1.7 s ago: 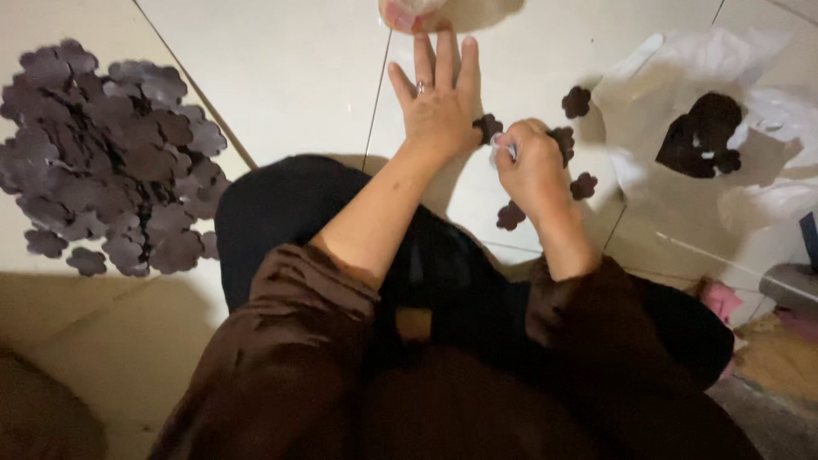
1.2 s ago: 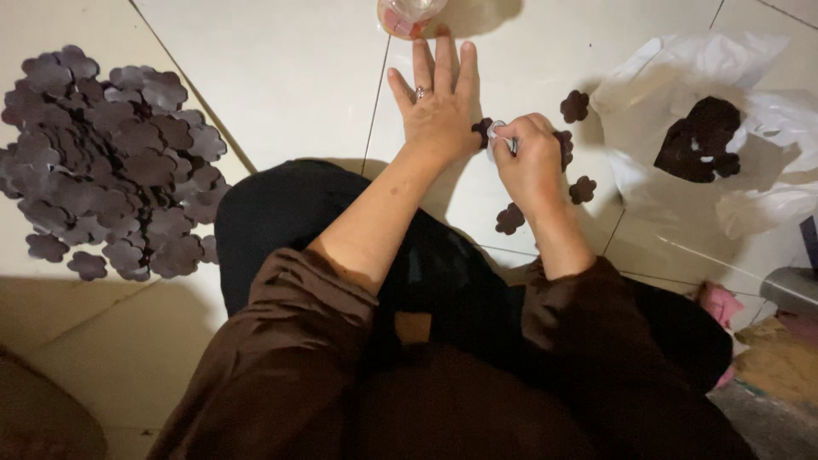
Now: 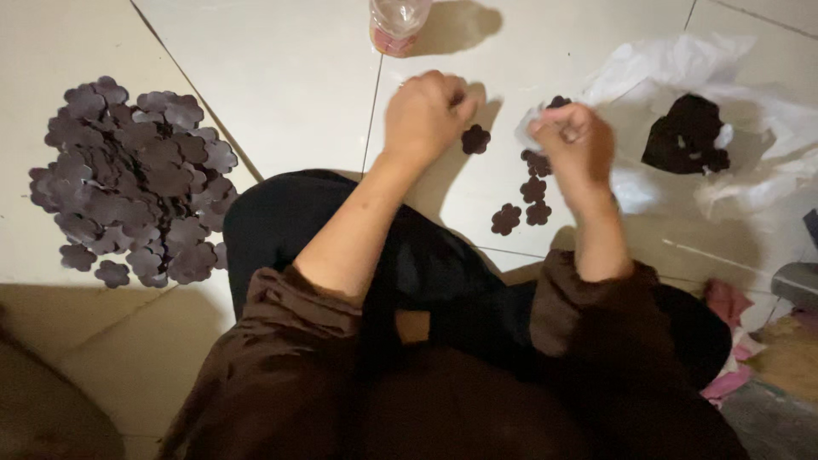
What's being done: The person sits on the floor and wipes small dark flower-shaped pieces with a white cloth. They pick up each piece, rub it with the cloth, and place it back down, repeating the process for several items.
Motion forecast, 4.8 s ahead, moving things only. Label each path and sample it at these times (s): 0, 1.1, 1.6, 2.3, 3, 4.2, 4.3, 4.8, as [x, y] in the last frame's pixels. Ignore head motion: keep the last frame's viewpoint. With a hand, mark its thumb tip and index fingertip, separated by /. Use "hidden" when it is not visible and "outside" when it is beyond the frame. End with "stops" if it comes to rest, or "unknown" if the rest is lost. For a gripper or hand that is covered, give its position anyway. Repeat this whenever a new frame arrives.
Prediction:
small white cloth: [529, 128] [557, 96] [556, 95] [528, 103] [485, 99] [490, 146] [492, 149] [492, 159]
clear plastic bottle with yellow cap: [399, 20] [430, 46] [440, 45] [419, 30] [386, 19] [346, 67] stops
left hand: [471, 110]/[459, 100] [404, 43]/[440, 4] [402, 45]/[441, 8] [408, 44]/[397, 26] [411, 26]/[373, 8] [463, 173]/[476, 135] stops
right hand: [536, 127]/[537, 127] [562, 89]/[573, 84] [562, 87]/[574, 84] [530, 102]/[536, 90] [490, 101]/[492, 104] [492, 137]/[497, 138] [488, 143]/[492, 143] [489, 149]/[491, 143]

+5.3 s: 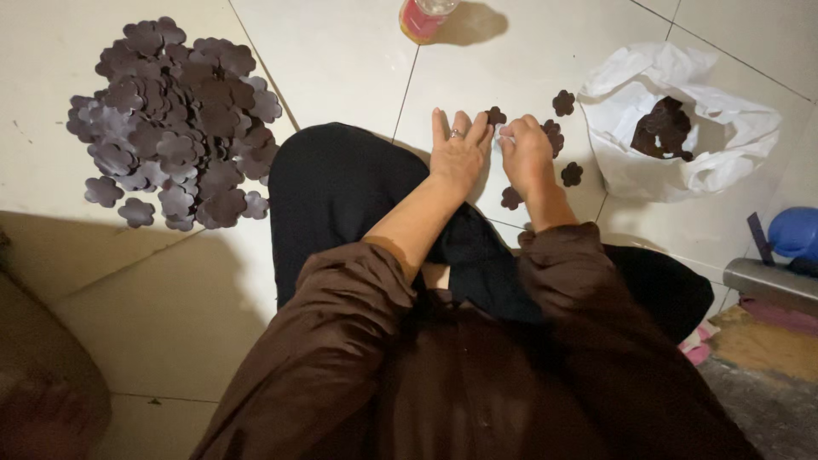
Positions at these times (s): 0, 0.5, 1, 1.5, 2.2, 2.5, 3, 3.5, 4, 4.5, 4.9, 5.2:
small white cloth: [502, 135] [494, 121] [493, 118] [508, 144] [501, 131] [508, 141] [502, 135] [588, 138] [593, 145] [593, 139] [595, 136] [600, 132]
dark flower-shaped piece: [495, 118] [494, 114] [492, 119] [494, 118] [493, 116] [493, 117] [495, 118] [496, 120] [493, 138] [245, 54] hidden hidden
left hand: [472, 157]/[490, 122] [476, 156]/[488, 121] [474, 160]/[492, 123] [474, 152]/[492, 116] [468, 159]/[491, 119] [478, 147]/[493, 115] [490, 135]/[490, 117] [492, 124]/[500, 97] [502, 131]/[502, 122] [265, 72]/[247, 50] [294, 82]/[269, 45] [526, 133]/[541, 119]
right hand: [499, 133]/[504, 130] [497, 122]/[493, 118] [498, 116]/[490, 105] [505, 141]/[501, 134] [499, 139]/[493, 122] [501, 140]/[498, 128] [499, 140]/[494, 132] [592, 141]/[585, 135] [596, 137]/[593, 132] [597, 134]/[600, 128] [599, 129]/[603, 124] [602, 124]/[607, 119]

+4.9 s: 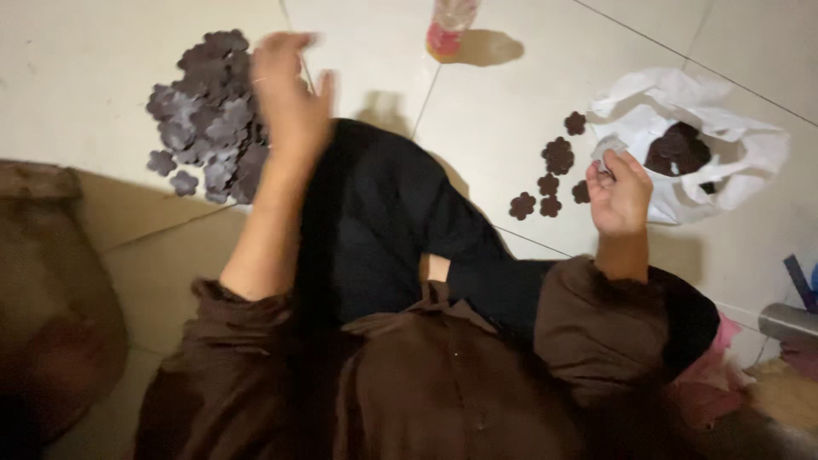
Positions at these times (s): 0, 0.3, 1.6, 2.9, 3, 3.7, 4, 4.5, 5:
small white cloth: [606, 155] [610, 150] [494, 143] [545, 119] [524, 124] [523, 122] [525, 117] [525, 118] [524, 100]
left hand: [328, 81]/[311, 47] [535, 145]/[550, 133] [468, 65]/[462, 67] [514, 123]/[512, 107] [505, 119]/[508, 106] [504, 122]/[501, 107] [507, 121]/[503, 104] [508, 125]/[503, 108] [498, 126]/[492, 97]
right hand: [609, 148]/[614, 144] [612, 143]/[618, 139] [498, 153]/[492, 139] [546, 127]/[551, 116] [524, 131]/[529, 122] [516, 129]/[521, 130] [521, 125]/[527, 123] [518, 130]/[526, 127] [520, 109]/[525, 104]

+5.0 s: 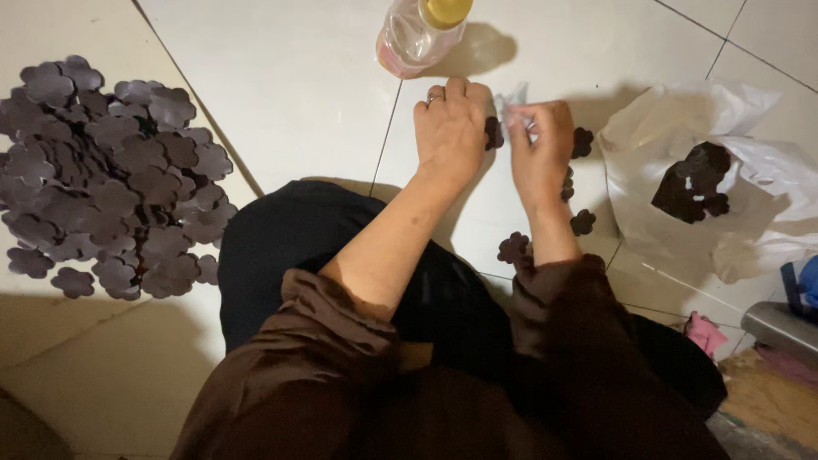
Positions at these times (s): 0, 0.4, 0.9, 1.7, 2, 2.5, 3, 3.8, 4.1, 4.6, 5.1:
small white cloth: [513, 106] [512, 104] [495, 113] [511, 126] [509, 125] [510, 130] [518, 128] [519, 133] [513, 148] [510, 155] [512, 135]
left hand: [480, 135]/[471, 99] [480, 138]/[469, 100] [480, 136]/[470, 100] [489, 130]/[473, 102] [489, 132]/[472, 101] [487, 133]/[471, 102] [496, 134]/[474, 105] [497, 133]/[495, 108] [484, 134]/[482, 106] [475, 127]/[468, 118] [480, 132]/[473, 130]
right hand: [508, 117]/[514, 112] [512, 115]/[516, 115] [494, 138]/[488, 127] [497, 189]/[503, 119] [495, 195]/[500, 121] [498, 199]/[506, 126] [497, 199]/[514, 126] [495, 200]/[512, 130] [498, 210]/[506, 139] [506, 200]/[515, 132] [497, 206]/[504, 144]

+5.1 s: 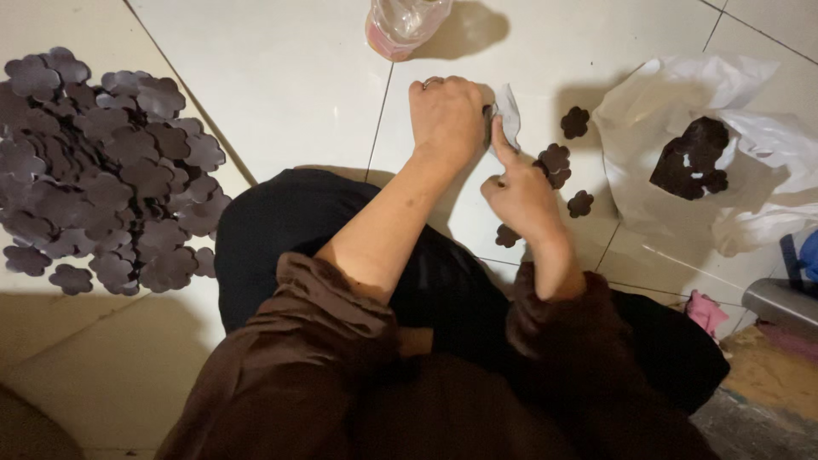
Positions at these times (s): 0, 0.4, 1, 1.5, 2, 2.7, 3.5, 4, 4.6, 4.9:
small white cloth: [507, 118] [505, 125] [501, 132] [498, 134] [500, 131] [502, 136] [496, 159] [498, 158] [500, 147] [502, 116]
right hand: [495, 191]/[500, 127] [486, 190]/[490, 114] [478, 200]/[481, 142] [480, 202]/[480, 143] [492, 184]/[498, 118] [477, 188]/[475, 140] [476, 201]/[476, 150] [481, 198]/[493, 128] [505, 148]/[502, 131] [494, 129]/[492, 121]

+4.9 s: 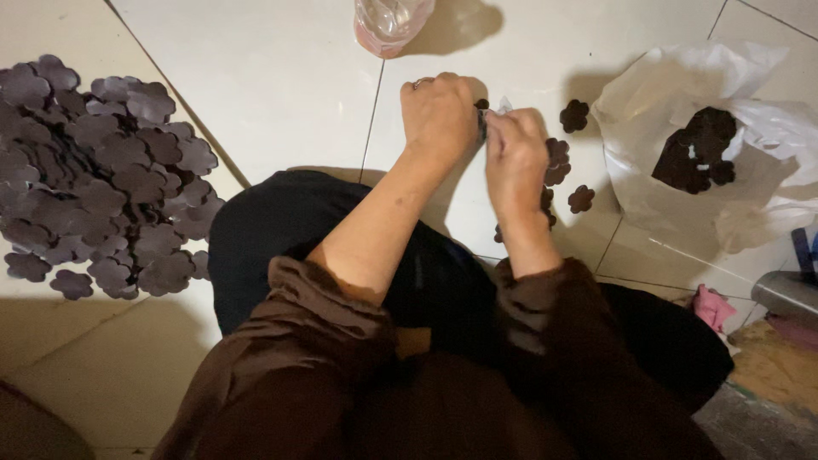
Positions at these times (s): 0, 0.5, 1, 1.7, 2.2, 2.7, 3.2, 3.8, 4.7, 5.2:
small white cloth: [498, 111] [489, 129] [494, 109] [491, 117] [494, 112] [511, 121] [527, 130] [507, 138] [529, 126] [527, 145]
dark flower-shaped piece: [481, 112] [483, 111] [482, 117] [480, 111] [482, 116] [484, 111] [504, 125] [495, 126] [499, 122] [501, 121]
left hand: [475, 113]/[456, 104] [469, 112]/[456, 103] [467, 113]/[465, 108] [470, 108]/[456, 104] [464, 104]/[457, 95] [468, 109]/[460, 95] [493, 108]/[502, 104] [482, 132]/[482, 123] [494, 119]/[502, 103] [495, 120]/[504, 103]
right hand: [491, 124]/[488, 116] [488, 146]/[485, 138] [506, 123]/[504, 109] [483, 146]/[487, 142] [502, 118]/[503, 108] [478, 164]/[480, 154] [554, 115]/[560, 103] [505, 138]/[510, 129] [503, 122]/[510, 125] [504, 125]/[509, 131]

